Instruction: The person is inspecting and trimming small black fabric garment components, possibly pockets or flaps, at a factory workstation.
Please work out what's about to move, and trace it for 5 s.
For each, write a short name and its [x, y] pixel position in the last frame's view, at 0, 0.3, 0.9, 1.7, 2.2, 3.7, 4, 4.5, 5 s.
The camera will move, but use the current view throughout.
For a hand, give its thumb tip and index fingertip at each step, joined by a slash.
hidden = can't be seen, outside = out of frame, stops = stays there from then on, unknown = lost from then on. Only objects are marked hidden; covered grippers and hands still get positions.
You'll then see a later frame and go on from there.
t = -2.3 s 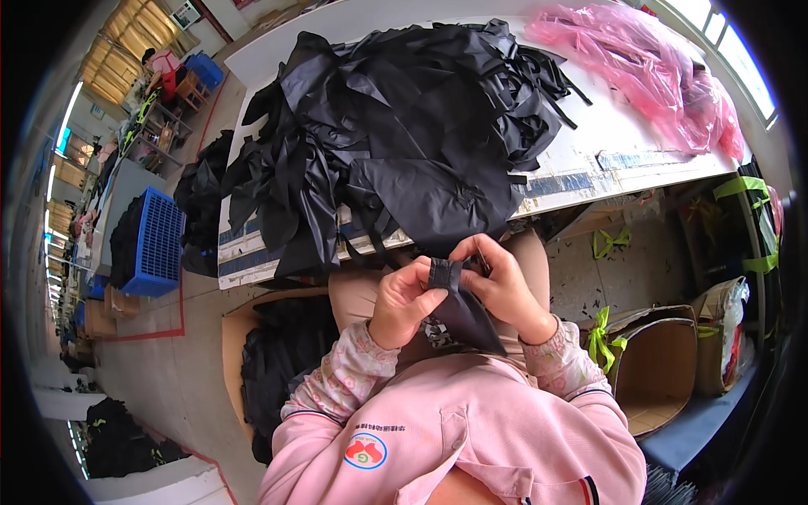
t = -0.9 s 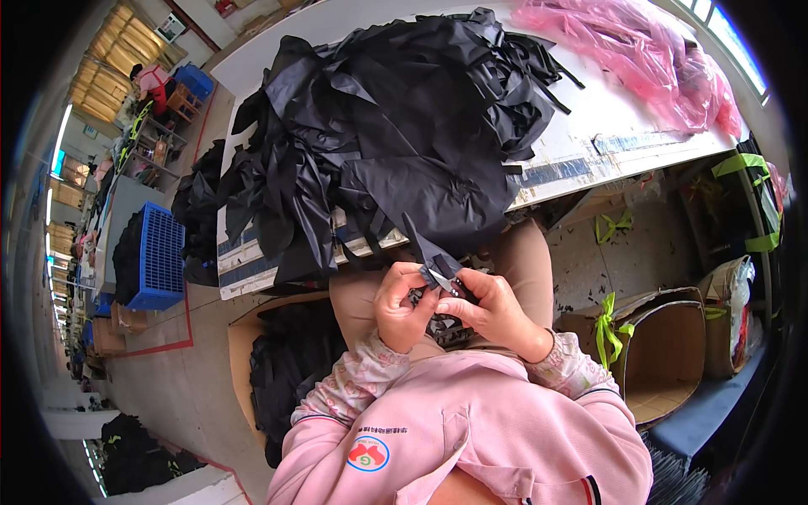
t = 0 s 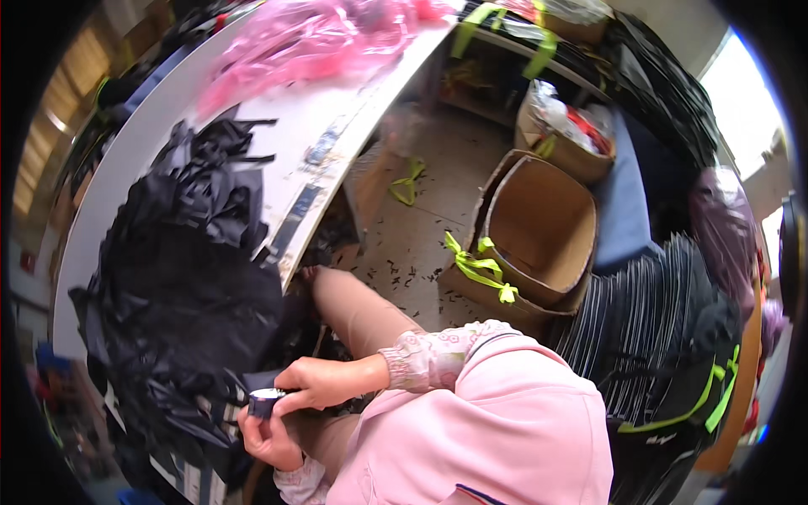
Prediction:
small metal thread snips: [273, 394] [280, 367] [297, 373] [307, 376] [311, 377] [335, 400] [335, 404] [336, 404] [319, 371]
black fabric piece: [261, 394] [267, 374] [297, 391] [313, 393] [317, 394] [348, 420] [352, 419] [352, 419] [337, 399]
left hand: [277, 404]/[270, 399] [277, 391]/[273, 379] [294, 406]/[289, 397] [307, 403]/[303, 395] [311, 404]/[307, 396] [329, 432]/[331, 429] [333, 431]/[335, 428] [332, 430]/[334, 427] [325, 408]/[327, 403]
right hand: [282, 407]/[301, 398] [284, 390]/[299, 378] [301, 394]/[318, 378] [320, 395]/[330, 368] [325, 397]/[332, 368] [350, 413]/[345, 388] [351, 416]/[349, 387] [352, 418]/[350, 388] [336, 392]/[341, 363]

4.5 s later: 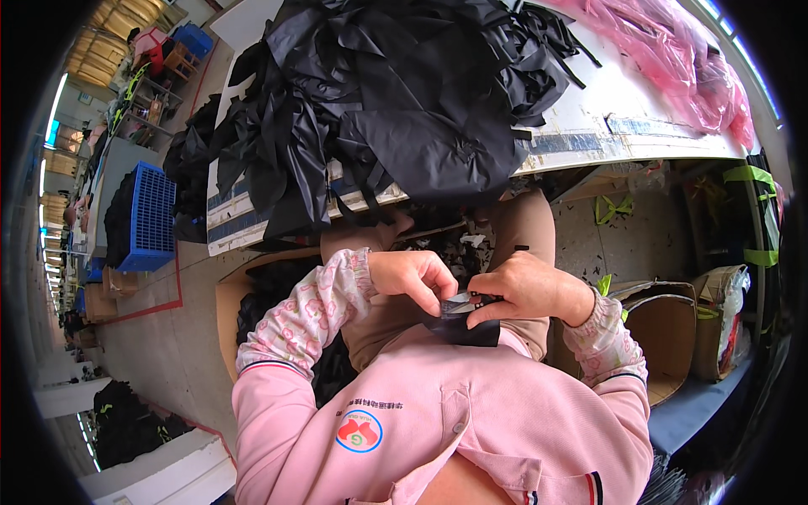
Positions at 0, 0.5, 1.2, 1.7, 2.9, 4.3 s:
small metal thread snips: [468, 302] [482, 263] [471, 257] [471, 255] [563, 292] [535, 198]
black fabric piece: [462, 324] [464, 296] [452, 261] [443, 267] hidden hidden
black fabric piece: [439, 153] [439, 153] [439, 153] [439, 153] [480, 316] [466, 247]
left hand: [437, 316]/[439, 315] [446, 293]/[451, 290] [446, 263]/[452, 258] [433, 267]/[433, 260] [502, 313]/[522, 298] [448, 205]/[456, 187]
right hand: [473, 326]/[489, 301] [480, 292]/[502, 275] [465, 283]/[490, 266] [467, 277]/[492, 264] [546, 320]/[547, 298] [508, 208]/[510, 193]

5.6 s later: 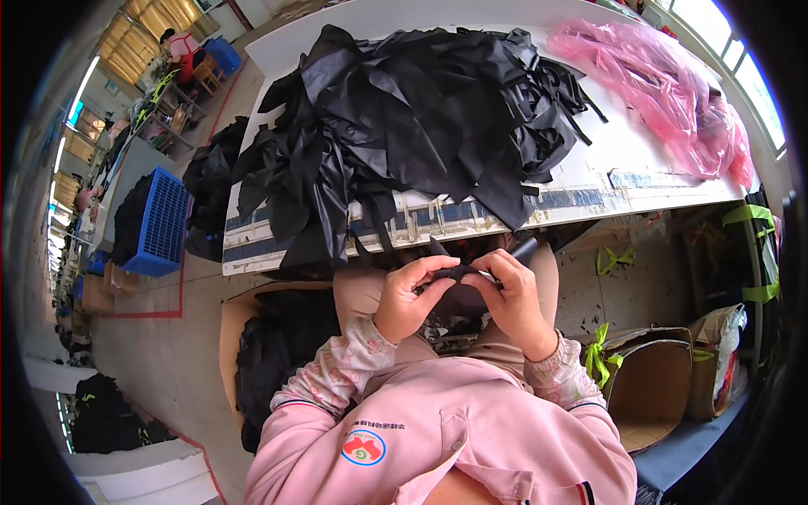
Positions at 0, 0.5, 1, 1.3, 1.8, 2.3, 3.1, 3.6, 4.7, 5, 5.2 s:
small metal thread snips: [490, 276] [500, 286] [497, 276] [493, 275] [496, 268] [465, 295] [466, 295] [467, 296] [485, 300] [480, 306] [481, 308]
black fabric piece: [462, 285] [465, 298] [473, 309] [469, 305] [468, 301] [447, 272] [451, 275] [452, 276] [466, 300] [465, 310] [465, 314]
left hand: [449, 286]/[455, 266] [448, 282]/[455, 283] [461, 299]/[467, 284] [459, 305]/[462, 296] [454, 312]/[452, 303] [444, 286]/[440, 279] [454, 298]/[448, 290] [454, 298]/[449, 290] [452, 312]/[456, 302] [455, 321]/[458, 312] [458, 325]/[459, 316]
right hand: [470, 279]/[478, 266] [475, 294]/[482, 288] [477, 285]/[487, 285] [471, 292]/[481, 291] [479, 274]/[486, 250] [461, 311]/[467, 319] [456, 309]/[471, 301] [457, 309]/[472, 304] [481, 323]/[503, 313] stops

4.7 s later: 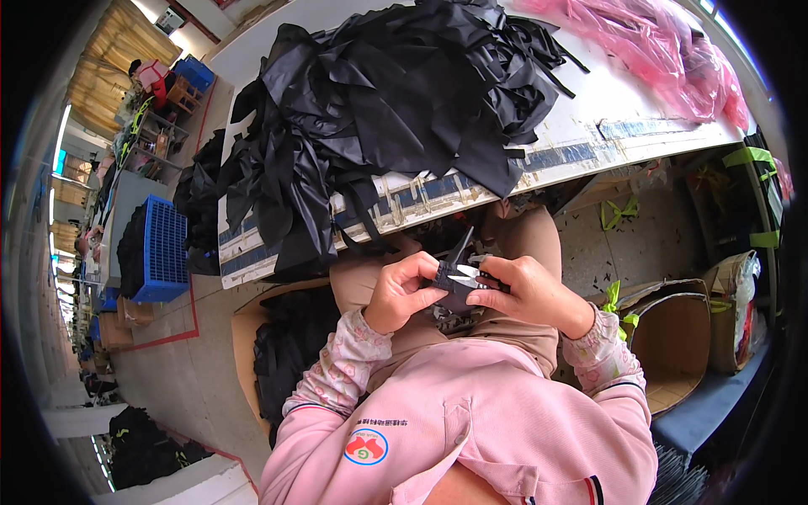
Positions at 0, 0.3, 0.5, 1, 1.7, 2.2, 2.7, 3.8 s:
small metal thread snips: [475, 278] [470, 284] [472, 286] [480, 300] [474, 324] [480, 299] [466, 281] [474, 270]
black fabric piece: [454, 280] [455, 290] [456, 295] [452, 318] [458, 336] [456, 322] [455, 281] [323, 335]
left hand: [442, 294]/[445, 284] [447, 303]/[449, 293] [450, 307]/[450, 297] [437, 317]/[442, 309] [439, 341]/[445, 339] [450, 327]/[459, 322] [449, 285]/[452, 275] [323, 399]/[314, 392]
right hand: [473, 303]/[497, 288] [474, 307]/[498, 290] [473, 307]/[498, 293] [485, 328]/[497, 306] [480, 345]/[496, 324] [482, 323]/[499, 304] [465, 304]/[487, 286] [474, 286]/[487, 269]

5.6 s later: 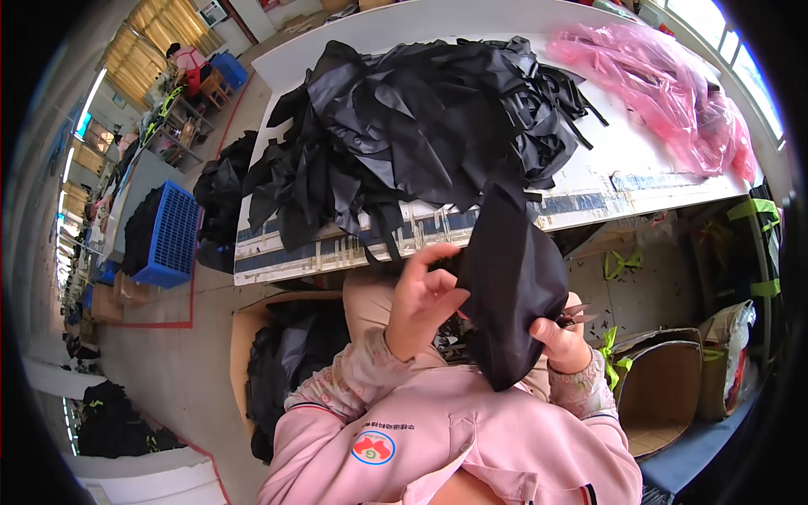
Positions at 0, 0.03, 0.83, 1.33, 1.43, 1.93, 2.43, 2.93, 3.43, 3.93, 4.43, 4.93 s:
small metal thread snips: [572, 316] [572, 314] [564, 276] [560, 257] [560, 253] [528, 293] [496, 285] [497, 289] [493, 286] [490, 270] [462, 300] [460, 297]
black fabric piece: [509, 285] [509, 286] [478, 289] [472, 272] [470, 269] [464, 280] [465, 301] [468, 316] [470, 319] [468, 319] [446, 268] [445, 270]
left hand: [465, 302]/[450, 256] [463, 293]/[459, 254] [423, 269]/[438, 245] [425, 280]/[426, 242] [424, 278]/[424, 243] [434, 276]/[425, 233] [446, 288]/[447, 268] [453, 288]/[457, 277] [457, 312]/[459, 299] [450, 314]/[452, 303] [441, 292]/[442, 281] [448, 300]/[446, 288]
right hand: [527, 332]/[515, 303] [530, 328]/[517, 301] [533, 267]/[525, 261] [528, 248]/[527, 252] [529, 244]/[527, 247] [501, 271]/[511, 243] [472, 288]/[479, 277] [471, 295]/[481, 292] [471, 292]/[480, 290] [467, 281]/[477, 262] [456, 314]/[466, 322] [448, 312]/[468, 310]

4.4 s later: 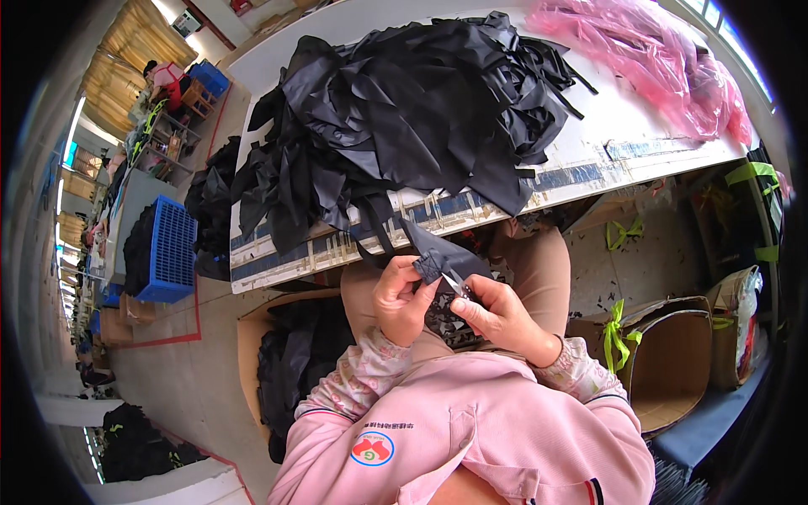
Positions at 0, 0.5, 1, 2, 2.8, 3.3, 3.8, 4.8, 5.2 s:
small metal thread snips: [458, 289] [456, 286] [457, 287] [473, 293] [477, 291] [477, 293] [473, 291] [481, 293] [482, 295]
black fabric piece: [439, 256] [439, 259] [441, 261] [453, 289] [461, 302] [462, 305] [466, 307] [470, 309] hidden
left hand: [436, 282]/[436, 271] [445, 289]/[441, 278] [447, 292]/[443, 280] [439, 291]/[441, 281] [445, 304]/[450, 292] [448, 310]/[450, 302] [454, 311]/[459, 300] [459, 314]/[464, 304] unknown
right hand: [453, 305]/[465, 312] [445, 303]/[466, 298] [448, 303]/[469, 302] [465, 309]/[486, 305] [470, 311]/[489, 298] [474, 319]/[498, 302] [473, 313]/[497, 297] [483, 310]/[509, 299] [483, 312]/[509, 303]

